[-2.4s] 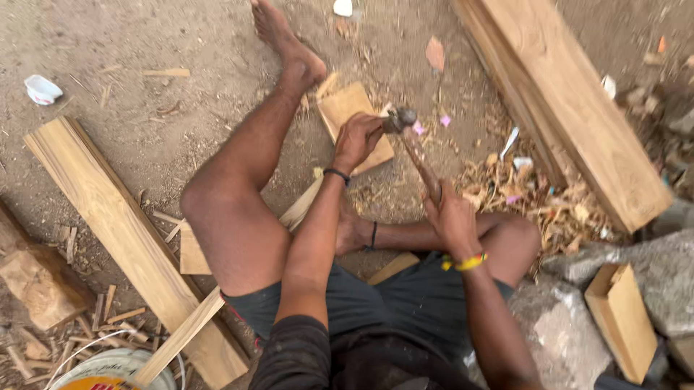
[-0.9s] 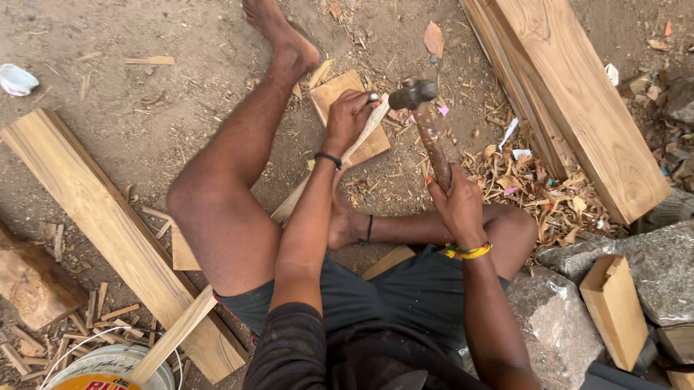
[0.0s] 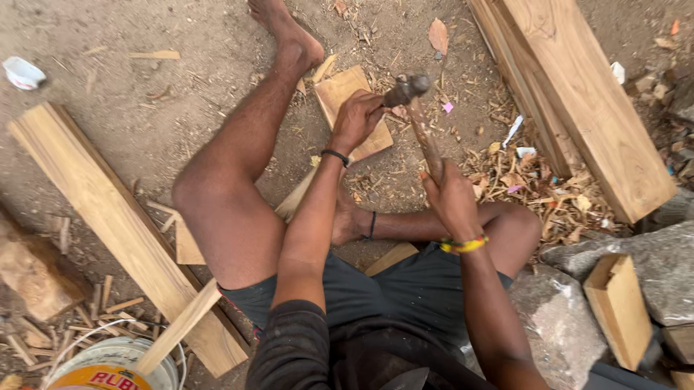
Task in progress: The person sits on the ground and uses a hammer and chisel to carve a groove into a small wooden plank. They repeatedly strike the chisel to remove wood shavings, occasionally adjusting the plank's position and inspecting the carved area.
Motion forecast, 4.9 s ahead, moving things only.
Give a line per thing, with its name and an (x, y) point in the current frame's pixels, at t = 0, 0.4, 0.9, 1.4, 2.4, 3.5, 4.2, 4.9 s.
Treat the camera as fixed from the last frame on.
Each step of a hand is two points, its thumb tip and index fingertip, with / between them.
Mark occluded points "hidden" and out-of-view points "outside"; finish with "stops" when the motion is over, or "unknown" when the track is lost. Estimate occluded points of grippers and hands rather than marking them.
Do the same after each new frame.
ball-peen hammer with wooden handle: (424, 134) (492, 137) (575, 135) (468, 146) (538, 124) (423, 140) (616, 155) (471, 149)
metal chisel: (381, 105) (383, 110) (388, 110) (378, 93) (385, 101) (385, 108) (389, 110) (375, 92)
left hand: (383, 114)/(385, 104) (388, 113)/(387, 107) (388, 116)/(390, 109) (381, 98)/(384, 91) (385, 107)/(388, 97) (389, 112)/(390, 103) (390, 114)/(394, 106) (377, 95)/(380, 89)
right hand: (425, 173)/(438, 171) (454, 179)/(464, 182) (493, 174)/(504, 172) (446, 187)/(459, 188) (479, 165)/(493, 165) (432, 175)/(449, 173) (525, 176)/(532, 181) (449, 188)/(459, 194)

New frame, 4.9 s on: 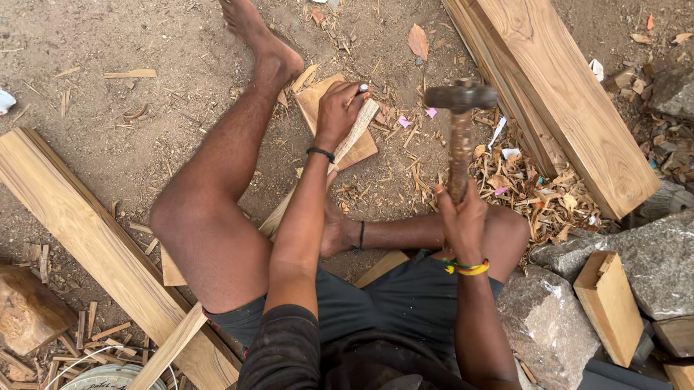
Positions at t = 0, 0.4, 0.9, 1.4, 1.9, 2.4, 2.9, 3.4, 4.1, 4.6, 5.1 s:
ball-peen hammer with wooden handle: (460, 146) (511, 134) (601, 145) (425, 132) (553, 131) (430, 128) (517, 134) (413, 143) (466, 135) (504, 104) (407, 146)
metal chisel: (361, 91) (372, 96) (375, 96) (375, 92) (378, 96) (380, 101) (378, 101) (378, 107) (375, 89) (375, 85) (373, 105)
left hand: (363, 94)/(366, 87) (374, 99)/(374, 89) (376, 103)/(377, 91) (376, 103)/(377, 91) (380, 102)/(382, 94) (381, 105)/(383, 95) (382, 108)/(382, 101) (382, 112)/(387, 98) (375, 95)/(377, 87) (377, 94)/(377, 85) (373, 100)/(374, 94)
right hand: (440, 186)/(450, 191) (466, 172)/(479, 177) (509, 165)/(521, 163) (425, 175)/(439, 172) (489, 166)/(499, 170) (428, 170)/(443, 161) (471, 176)/(483, 177) (420, 178)/(435, 177) (443, 171)/(453, 180) (457, 150)/(468, 152) (419, 174)/(432, 163)

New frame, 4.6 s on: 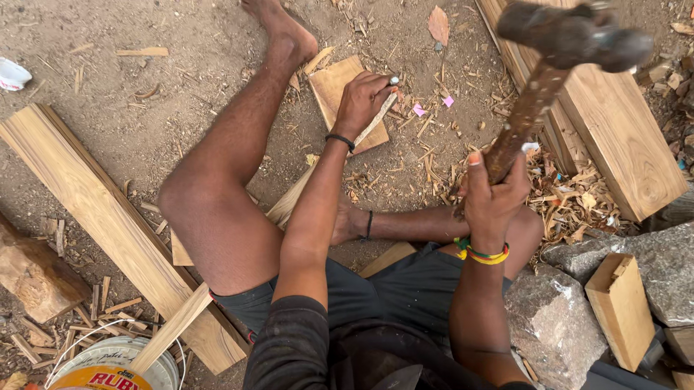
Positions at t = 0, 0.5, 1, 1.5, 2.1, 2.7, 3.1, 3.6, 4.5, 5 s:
ball-peen hammer with wooden handle: (528, 110) (422, 148) (629, 165) (435, 136) (614, 138) (456, 159) (432, 190) (419, 193) (410, 193) (412, 190)
metal chisel: (391, 83) (388, 103) (392, 96) (393, 95) (400, 98) (343, 92) (335, 130) (370, 86) (373, 70) (389, 50)
long narrow pale wooden plank: (282, 209) (282, 209) (282, 209) (282, 209) (282, 209) (282, 209) (291, 210) (326, 173) (312, 174) (321, 162)
left hand: (393, 92)/(394, 83) (388, 98)/(390, 92) (394, 100)/(396, 90) (391, 100)/(398, 89) (401, 106)/(403, 97) (352, 98)/(354, 93) (335, 137)/(329, 128) (372, 93)/(366, 85) (379, 71)/(374, 73) (394, 56)/(391, 54)
right hand: (475, 155)/(486, 158) (433, 176)/(446, 166) (548, 171)/(548, 175) (436, 180)/(452, 172) (528, 168)/(533, 176) (448, 193)/(460, 194) (422, 199)/(419, 201) (412, 205)/(414, 207) (410, 196)/(407, 203) (408, 194)/(407, 200)

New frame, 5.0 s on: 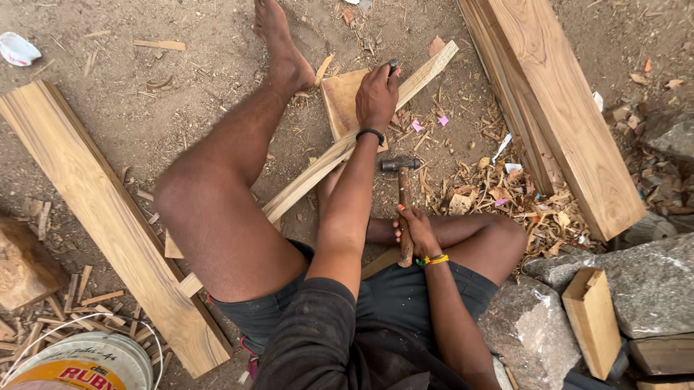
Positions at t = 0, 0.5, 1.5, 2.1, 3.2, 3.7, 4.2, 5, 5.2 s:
ball-peen hammer with wooden handle: (404, 202) (403, 205) (401, 208) (420, 206) (488, 203) (464, 196) (499, 195) (476, 184) (513, 196)
metal chisel: (391, 67) (403, 65) (318, 128) (349, 141) (341, 150) (337, 143) (343, 144) stops
long narrow pale wooden plank: (322, 166) (335, 160) (333, 166) (335, 173) (329, 180) (323, 179) stops
left hand: (396, 73)/(392, 71) (408, 70)/(402, 67) (321, 130)/(321, 128) (350, 146)/(350, 138) (343, 154)/(344, 147) (339, 147)/(340, 139) (345, 150)/(345, 141) stops
right hand: (401, 205)/(399, 211) (399, 209)/(396, 212) (395, 214)/(393, 218) (402, 232)/(410, 231) (432, 233)/(454, 220) (420, 237)/(433, 231) (435, 227)/(458, 220) (433, 226)/(450, 222) (440, 229)/(460, 223)

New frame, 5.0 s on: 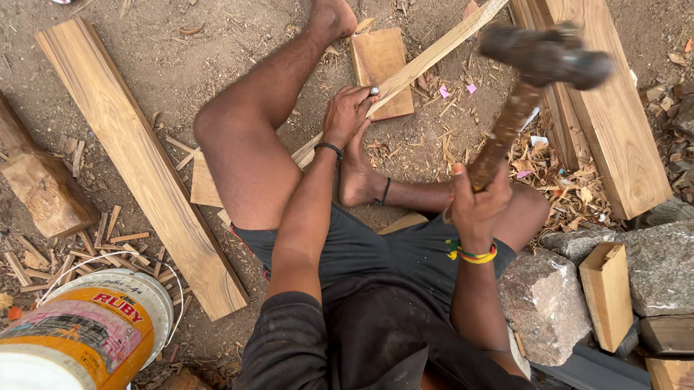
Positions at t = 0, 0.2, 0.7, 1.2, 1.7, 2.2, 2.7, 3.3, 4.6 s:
ball-peen hammer with wooden handle: (510, 121) (547, 129) (448, 140) (568, 154) (450, 145) (497, 145) (448, 142) (525, 126) (429, 134)
right hand: (461, 164)/(478, 162) (468, 164)/(488, 160) (427, 180)/(444, 180) (483, 177)/(501, 174) (434, 186)/(445, 184) (454, 178)/(469, 175) (431, 186)/(442, 187) (467, 157)/(486, 152) (426, 173)/(440, 172)

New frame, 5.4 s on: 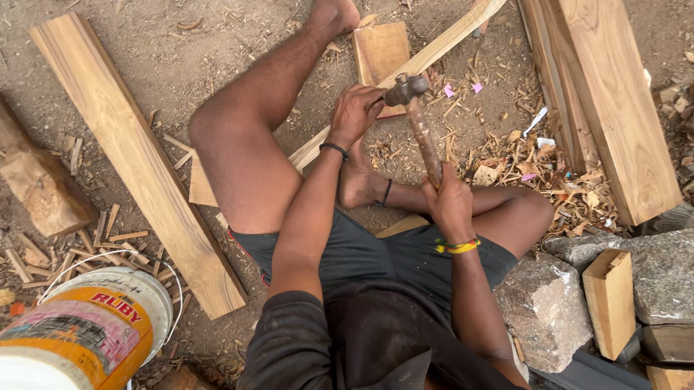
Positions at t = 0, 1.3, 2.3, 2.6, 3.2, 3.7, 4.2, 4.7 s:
ball-peen hammer with wooden handle: (423, 138) (444, 124) (433, 167) (436, 171) (454, 166) (489, 151) (543, 135) (404, 113)
metal chisel: (381, 100) (372, 89) (346, 68) (358, 76) (353, 80) (360, 79) (367, 88) (367, 90)
long narrow pale wooden plank: (350, 117) (350, 117) (353, 116) (363, 98) (357, 110) (352, 110) stops
left hand: (383, 104)/(385, 93) (375, 94)/(375, 89) (351, 74)/(354, 68) (361, 80)/(358, 74) (357, 81)/(357, 76) (362, 88)/(362, 83) (370, 94)/(370, 84) (369, 97)/(371, 86)
right hand: (426, 180)/(439, 174) (427, 170)/(441, 171) (425, 197)/(430, 198) (424, 190)/(427, 190) (432, 192)/(440, 188) (459, 159)/(469, 157) (494, 140)/(513, 130) (404, 135)/(419, 131)

